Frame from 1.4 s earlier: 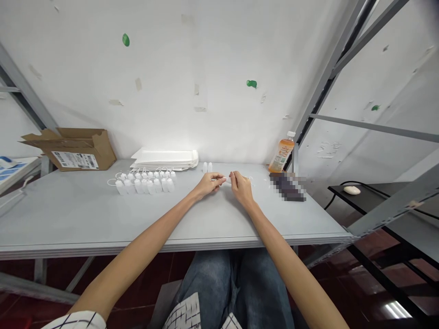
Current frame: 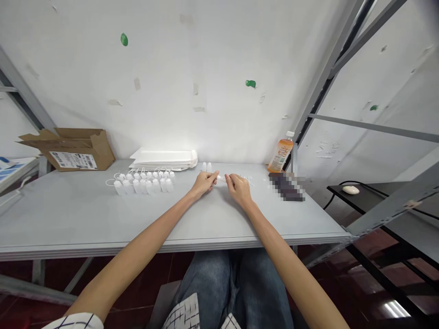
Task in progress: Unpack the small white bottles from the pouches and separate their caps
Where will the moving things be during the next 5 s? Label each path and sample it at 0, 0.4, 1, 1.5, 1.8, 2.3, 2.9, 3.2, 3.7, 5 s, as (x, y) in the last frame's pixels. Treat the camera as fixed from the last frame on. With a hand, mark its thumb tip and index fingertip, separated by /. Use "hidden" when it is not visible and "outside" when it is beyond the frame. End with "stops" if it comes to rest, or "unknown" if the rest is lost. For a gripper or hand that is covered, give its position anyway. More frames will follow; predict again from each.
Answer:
small white plastic bottle: (222, 180) (223, 179) (224, 179) (223, 179) (240, 166) (251, 167) (249, 168) (235, 169) (222, 176) (229, 180)
small white bottle cap: (217, 178) (217, 178) (218, 178) (216, 178) (216, 177) (232, 179) (238, 180) hidden hidden hidden
thin white cap tether loop: hidden hidden hidden hidden (235, 164) (247, 164) (245, 164) (230, 165) (220, 170) (235, 172)
left hand: (222, 170)/(214, 184) (224, 173)/(222, 176) (225, 175)/(222, 177) (220, 172)/(217, 172) (217, 179)/(215, 177) (232, 186)/(235, 178) (243, 187)/(238, 173) (229, 173)/(229, 175) (224, 173)/(223, 172) (231, 179)/(231, 179)
right hand: (226, 175)/(228, 185) (227, 175)/(229, 185) (228, 174)/(229, 184) (228, 174)/(229, 182) (246, 167)/(243, 171) (255, 167)/(254, 169) (254, 167)/(252, 170) (239, 169)/(237, 170) (225, 179)/(224, 174) (234, 174)/(233, 177)

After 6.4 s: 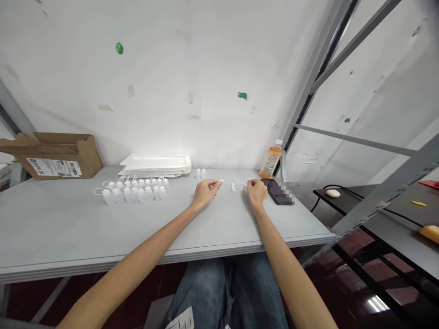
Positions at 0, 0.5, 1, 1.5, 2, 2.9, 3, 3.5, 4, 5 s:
small white plastic bottle: (218, 184) (220, 186) (221, 187) (220, 184) (218, 178) (210, 172) stops
small white plastic bottle: (165, 183) (165, 183) (165, 183) (165, 183) (165, 183) (165, 183) (165, 183) (165, 183) (203, 169) (212, 181)
small white bottle cap: hidden hidden hidden hidden hidden hidden hidden hidden (207, 167) (214, 178)
left hand: (223, 181)/(221, 187) (225, 184)/(222, 190) (225, 185)/(223, 191) (219, 190)/(221, 184) (216, 185)/(216, 175) (166, 160)/(171, 161) (164, 163)/(167, 164) (165, 177)/(161, 176) (202, 166)/(201, 168) (218, 180)/(215, 182)
right hand: (250, 181)/(248, 182) (252, 181)/(250, 180) (253, 189)/(248, 183) (242, 177)/(239, 177) (224, 175)/(224, 175) (211, 174)/(210, 169) (210, 175)/(209, 169) (212, 176)/(211, 168) (220, 176)/(216, 170) (221, 179)/(217, 178)

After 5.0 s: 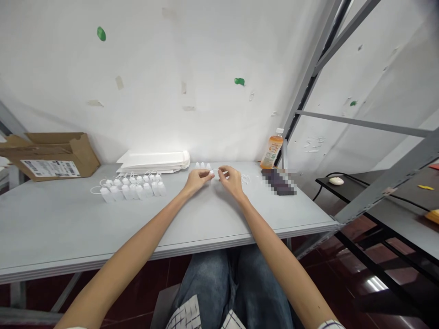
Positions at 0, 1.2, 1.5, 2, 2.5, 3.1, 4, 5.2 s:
left hand: (217, 174)/(214, 176) (216, 176)/(217, 179) (217, 175)/(218, 177) (218, 174)/(218, 177) (218, 175)/(217, 176) (211, 167)/(211, 166) (214, 178)/(213, 173) (220, 175)/(216, 179)
right hand: (220, 172)/(217, 171) (220, 176)/(213, 174) (221, 175)/(215, 173) (222, 174)/(216, 172) (226, 171)/(220, 170) (220, 171)/(217, 179) stops

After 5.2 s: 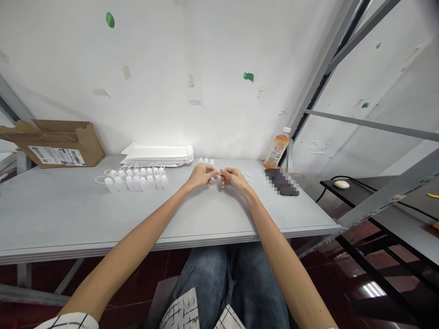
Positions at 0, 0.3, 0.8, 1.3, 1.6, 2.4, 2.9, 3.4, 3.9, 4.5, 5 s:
small white plastic bottle: (217, 175) (215, 175) (217, 174) (218, 171) (219, 171) (215, 171) (217, 169) (207, 160) (210, 164) (212, 165) (213, 166)
small white bottle cap: (221, 174) (220, 174) (221, 173) (224, 170) (224, 170) (221, 173) (223, 171) (235, 162) (244, 174) (241, 179) (238, 182)
left hand: (223, 171)/(219, 176) (221, 167)/(216, 175) (223, 168)/(220, 169) (223, 171)/(220, 168) (225, 167)/(219, 171) (219, 162)/(210, 177) (222, 169)/(218, 167) (208, 152)/(203, 167) (212, 157)/(205, 170) (215, 160)/(208, 172) (216, 161)/(207, 173)
right hand: (218, 169)/(222, 176) (216, 171)/(220, 176) (219, 166)/(222, 175) (221, 163)/(225, 175) (221, 162)/(223, 174) (218, 168)/(221, 172) (221, 168)/(222, 170) (233, 162)/(234, 162) (245, 174)/(243, 172) (243, 182)/(240, 179) (236, 184)/(240, 185)

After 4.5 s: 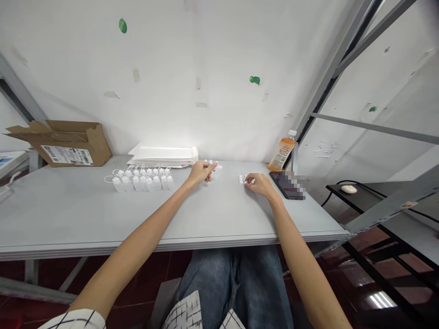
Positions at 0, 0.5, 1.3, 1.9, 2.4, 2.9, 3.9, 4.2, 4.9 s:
small white plastic bottle: (217, 167) (218, 168) (218, 169) (218, 169) (219, 170) (219, 170) (219, 170) (222, 173) (227, 177)
thin white cap tether loop: (219, 173) (220, 173) (220, 174) (220, 174) (220, 174) (221, 175) (222, 176) (224, 178) (231, 180)
left hand: (221, 162)/(213, 174) (221, 163)/(212, 175) (221, 164)/(213, 174) (221, 164)/(212, 176) (221, 165)/(212, 177) (221, 165)/(212, 176) (222, 166)/(213, 177) (223, 169)/(219, 177) (229, 175)/(224, 179)
right hand: (248, 184)/(244, 182) (240, 186)/(244, 187) (239, 181)/(247, 183) (239, 176)/(243, 177) (240, 176)/(242, 177) (241, 177)/(244, 177) (242, 174)/(246, 177) (245, 167)/(243, 175) (229, 177)/(230, 181)

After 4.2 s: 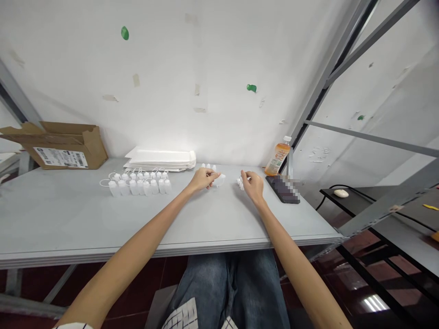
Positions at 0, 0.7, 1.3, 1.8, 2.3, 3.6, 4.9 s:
small white plastic bottle: (220, 177) (225, 181) (226, 180) (228, 180) (232, 178) (217, 167) (220, 172)
thin white cap tether loop: (222, 182) (229, 184) (232, 182) (233, 182) (238, 179) (259, 184) hidden
left hand: (221, 174)/(217, 181) (227, 179)/(222, 183) (229, 177)/(220, 186) (229, 178)/(221, 186) (232, 177)/(224, 185) (221, 169)/(217, 169) (200, 154)/(200, 158)
right hand: (243, 172)/(240, 179) (227, 181)/(228, 185) (232, 178)/(234, 183) (234, 178)/(235, 182) (241, 175)/(239, 178) (261, 182)/(259, 182) (222, 172)/(220, 169)

